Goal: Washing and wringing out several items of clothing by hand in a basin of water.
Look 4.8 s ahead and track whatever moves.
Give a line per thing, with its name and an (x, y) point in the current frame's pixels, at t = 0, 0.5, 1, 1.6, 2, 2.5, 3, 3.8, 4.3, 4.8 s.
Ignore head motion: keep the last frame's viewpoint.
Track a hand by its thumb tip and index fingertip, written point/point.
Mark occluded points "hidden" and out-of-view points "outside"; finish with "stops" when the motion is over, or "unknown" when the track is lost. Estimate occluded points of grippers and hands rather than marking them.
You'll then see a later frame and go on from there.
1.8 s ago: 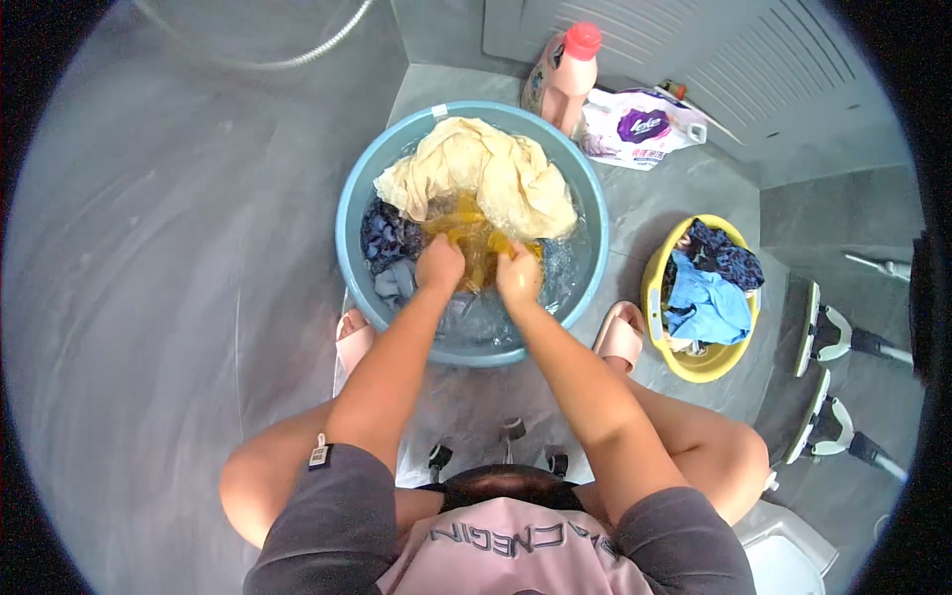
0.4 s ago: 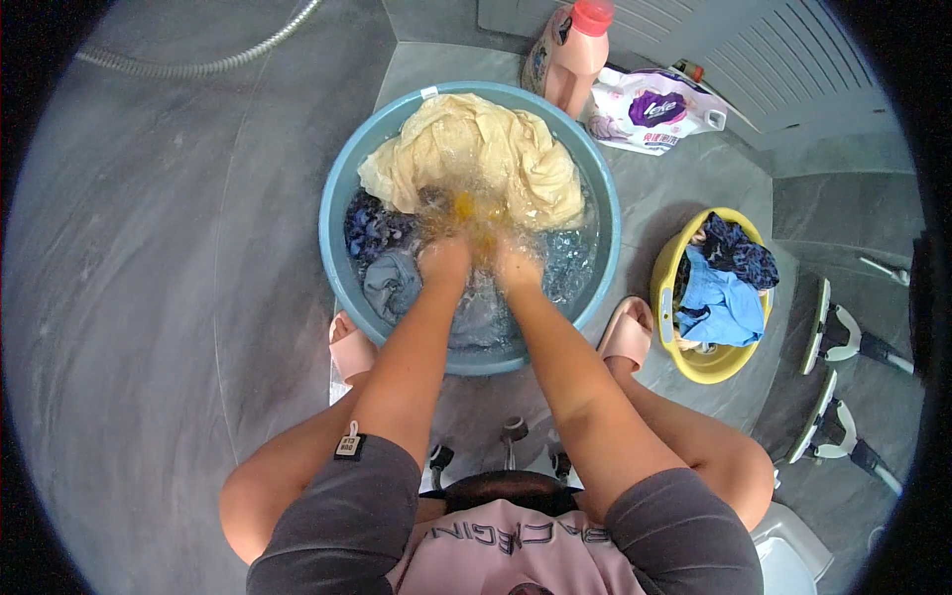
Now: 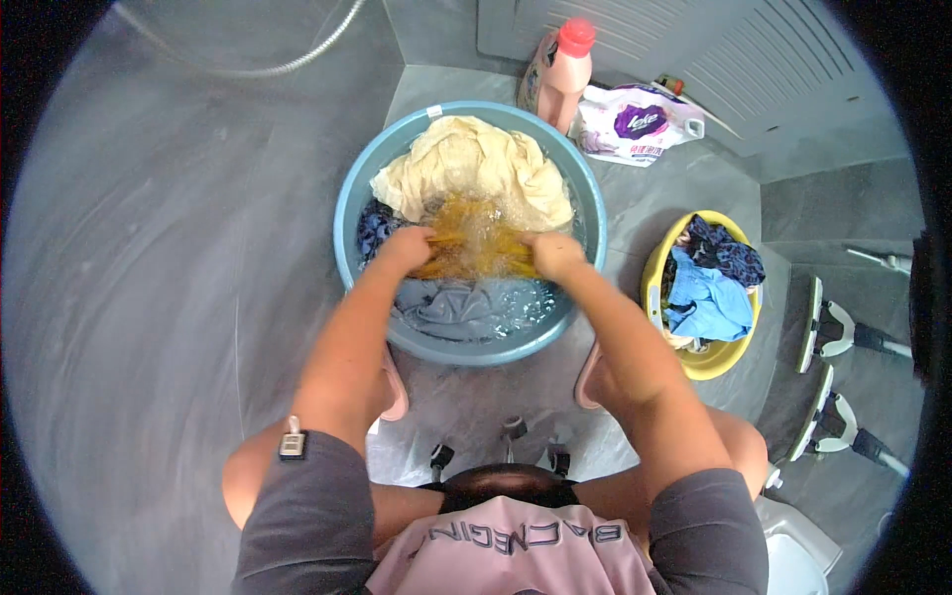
mustard yellow garment: (476, 244) (484, 251) (506, 247) (554, 177) (504, 265) (499, 286) (512, 334) (499, 313) (537, 241) (575, 241)
left hand: (424, 247)/(434, 236) (379, 196)/(368, 192) (414, 190)/(404, 135) (469, 197)/(461, 157) (530, 262)/(543, 190) (477, 241)/(452, 96) (534, 257)/(581, 202) (526, 157)/(502, 160) (566, 287)/(518, 132) (583, 333)/(592, 155)
right hand: (537, 253)/(520, 240) (590, 203)/(592, 182) (559, 149)/(539, 102) (797, 181)/(770, 178) (510, 307)/(538, 186) (475, 276)/(474, 210) (484, 313)/(452, 245) (454, 221)/(462, 201) (541, 181)/(543, 160) (591, 190)/(588, 140)

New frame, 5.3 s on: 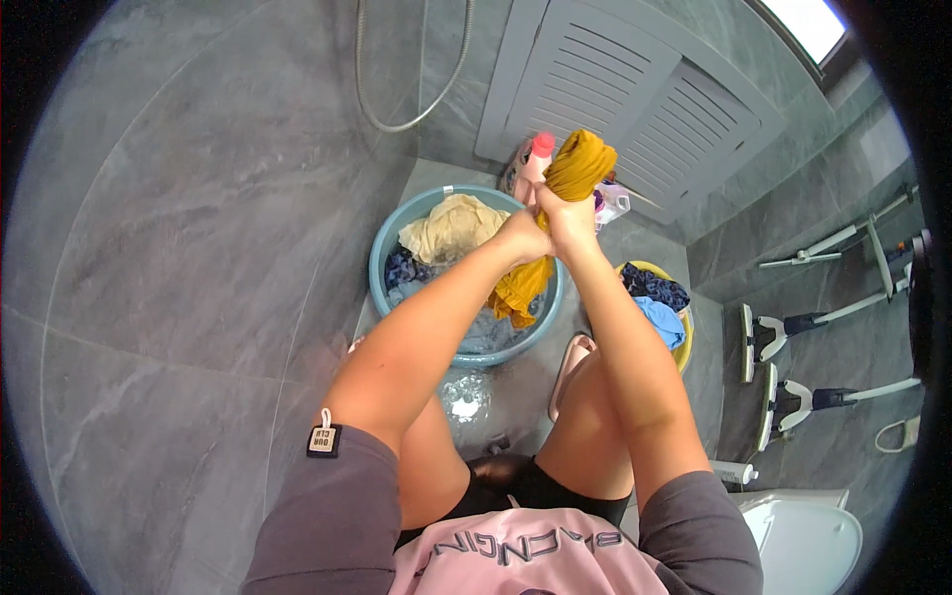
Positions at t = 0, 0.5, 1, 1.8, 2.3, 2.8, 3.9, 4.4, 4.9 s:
mustard yellow garment: (553, 216) (533, 201) (497, 167) (492, 165) (461, 138) (492, 160) (495, 151) (535, 228) (557, 270)
left hand: (565, 250)/(557, 219) (542, 245)/(527, 239) (531, 204)/(532, 196) (499, 205)/(482, 192) (483, 154)/(470, 146) (537, 177)/(519, 167) (511, 171)/(501, 163) (531, 220)/(537, 214) (578, 292)/(573, 272)
right hand: (541, 184)/(546, 177) (517, 197)/(525, 186) (485, 262)/(474, 231) (479, 255)/(482, 250) (541, 194)/(493, 207) (556, 195)/(550, 193) (568, 178)/(554, 186) (593, 199)/(567, 207) (601, 193)/(593, 192)

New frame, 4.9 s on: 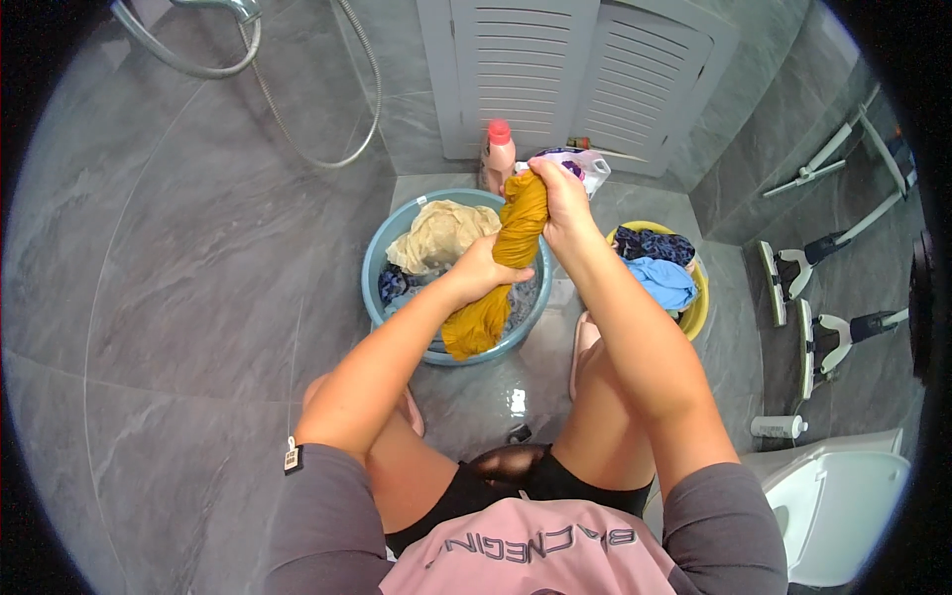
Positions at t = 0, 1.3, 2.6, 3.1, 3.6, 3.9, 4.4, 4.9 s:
mustard yellow garment: (509, 253) (419, 209) (497, 272) (478, 303) (448, 240) (438, 243) (484, 234) (483, 238)
left hand: (535, 270)/(529, 250) (478, 188)/(477, 170) (517, 238)/(521, 223) (514, 265)/(517, 257) (452, 220)/(464, 203) (434, 222)/(452, 204) (490, 223)/(492, 200) (482, 233)/(468, 233)
right hand: (535, 163)/(527, 164) (538, 174)/(524, 178) (507, 130)/(504, 162) (464, 161)/(477, 202) (479, 185)/(465, 217) (493, 244)/(408, 279) (449, 275)/(446, 263) (450, 266)/(459, 259)

